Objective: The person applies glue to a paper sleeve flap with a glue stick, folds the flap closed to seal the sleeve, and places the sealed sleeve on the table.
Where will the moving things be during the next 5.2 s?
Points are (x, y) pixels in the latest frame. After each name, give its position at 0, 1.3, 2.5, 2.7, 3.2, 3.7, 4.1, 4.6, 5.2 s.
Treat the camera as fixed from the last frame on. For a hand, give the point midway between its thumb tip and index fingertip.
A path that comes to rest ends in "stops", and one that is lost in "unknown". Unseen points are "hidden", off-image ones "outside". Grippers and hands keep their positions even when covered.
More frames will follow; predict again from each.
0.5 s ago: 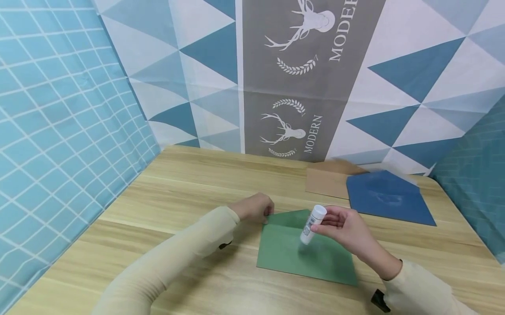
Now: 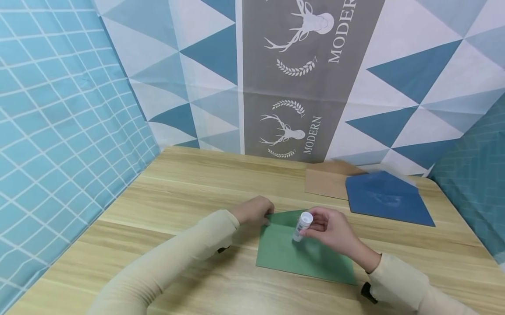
white glue stick: (302, 227) (308, 230) (300, 232) (303, 235) (319, 238) (321, 231) (303, 237) (314, 239) (341, 227)
green envelope: (305, 254) (305, 252) (305, 254) (306, 255) (305, 254) (306, 253) (307, 254) (306, 253) (300, 240)
left hand: (265, 224) (265, 224) (266, 226) (266, 226) (266, 226) (266, 226) (266, 226) (266, 225) (257, 210)
right hand: (298, 228) (302, 235) (295, 236) (296, 239) (312, 244) (315, 233) (296, 242) (308, 245) (335, 225)

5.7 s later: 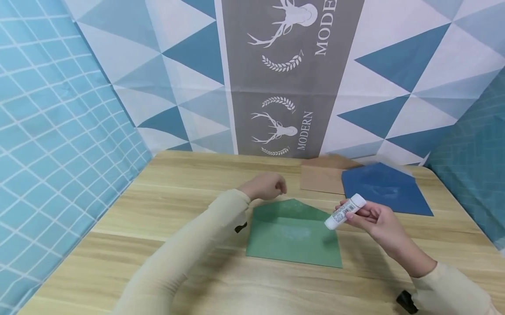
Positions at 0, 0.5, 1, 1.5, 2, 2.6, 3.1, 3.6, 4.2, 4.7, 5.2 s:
green envelope: (294, 236) (293, 240) (293, 243) (293, 243) (293, 242) (296, 246) (298, 246) (298, 246) (297, 249) (299, 247) (298, 245)
left hand: (276, 194) (291, 214) (295, 240) (293, 240) (277, 235) (288, 237) (297, 242) (296, 243) (288, 230) (256, 230) (254, 233)

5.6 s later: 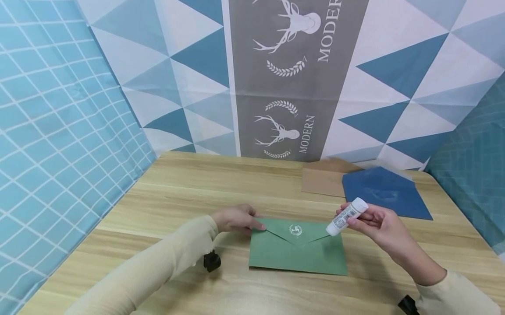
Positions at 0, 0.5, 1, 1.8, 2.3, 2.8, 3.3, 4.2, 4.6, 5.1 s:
white glue stick: (347, 217) (348, 217) (348, 217) (345, 219) (348, 219) (351, 220) (358, 222) (370, 220) stops
green envelope: (298, 245) (290, 227) (258, 185) (233, 177) (242, 175) stops
blue envelope: (384, 193) (384, 193) (384, 193) (384, 193) (384, 193) (384, 193) (384, 193) (367, 211) (351, 232) (332, 250)
left hand: (260, 230) (253, 212) (222, 178) (201, 161) (210, 161) (240, 159) (318, 172) (341, 237) (317, 254) (292, 271)
right hand: (341, 216) (342, 216) (342, 216) (341, 217) (344, 216) (347, 217) (351, 219) (365, 220) stops

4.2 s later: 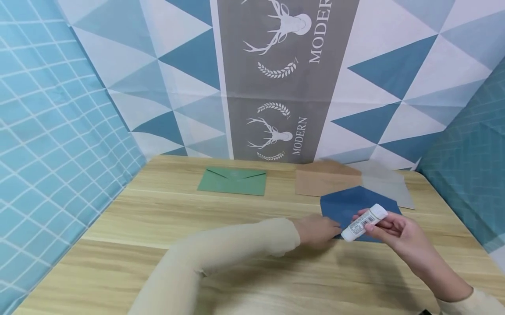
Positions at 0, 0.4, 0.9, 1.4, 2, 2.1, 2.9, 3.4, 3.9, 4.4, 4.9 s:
white glue stick: (364, 223) (364, 222) (363, 223) (361, 223) (337, 223) (333, 224) (302, 225) (291, 228) (282, 231) (291, 230) (306, 232)
blue envelope: (361, 214) (346, 236) (326, 257) (318, 257) (309, 258) (305, 256) (294, 252) stops
left hand: (335, 240) (311, 259) (286, 278) unknown
right hand: (359, 223) (358, 221) (358, 223) (355, 223) (331, 222) (327, 222) (295, 227) (283, 231) (276, 236) (285, 235) (301, 237)

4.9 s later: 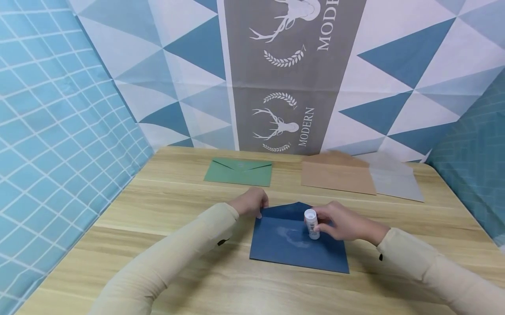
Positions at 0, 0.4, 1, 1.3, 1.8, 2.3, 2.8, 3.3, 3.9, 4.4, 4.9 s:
white glue stick: (312, 224) (310, 223) (287, 224) (281, 222) (288, 226) (301, 224) (314, 224) (311, 223) (294, 224) (290, 219) (291, 226)
right hand: (306, 229) (303, 229) (281, 229) (275, 227) (283, 230) (296, 228) (309, 229) (305, 227) (288, 228) (282, 221) (284, 231)

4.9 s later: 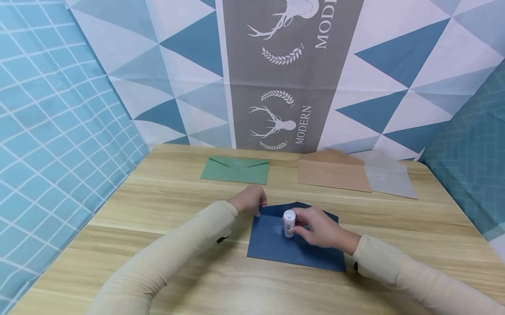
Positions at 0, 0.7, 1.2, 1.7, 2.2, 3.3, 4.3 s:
white glue stick: (289, 223) (312, 214) (343, 199) (352, 199) (349, 201) (343, 205) (343, 204)
left hand: (256, 215) (255, 214) (249, 207) (285, 196) (290, 231) (275, 231) (294, 236)
right hand: (283, 228) (308, 213) (340, 197) (349, 197) (347, 198) (340, 202) (340, 201)

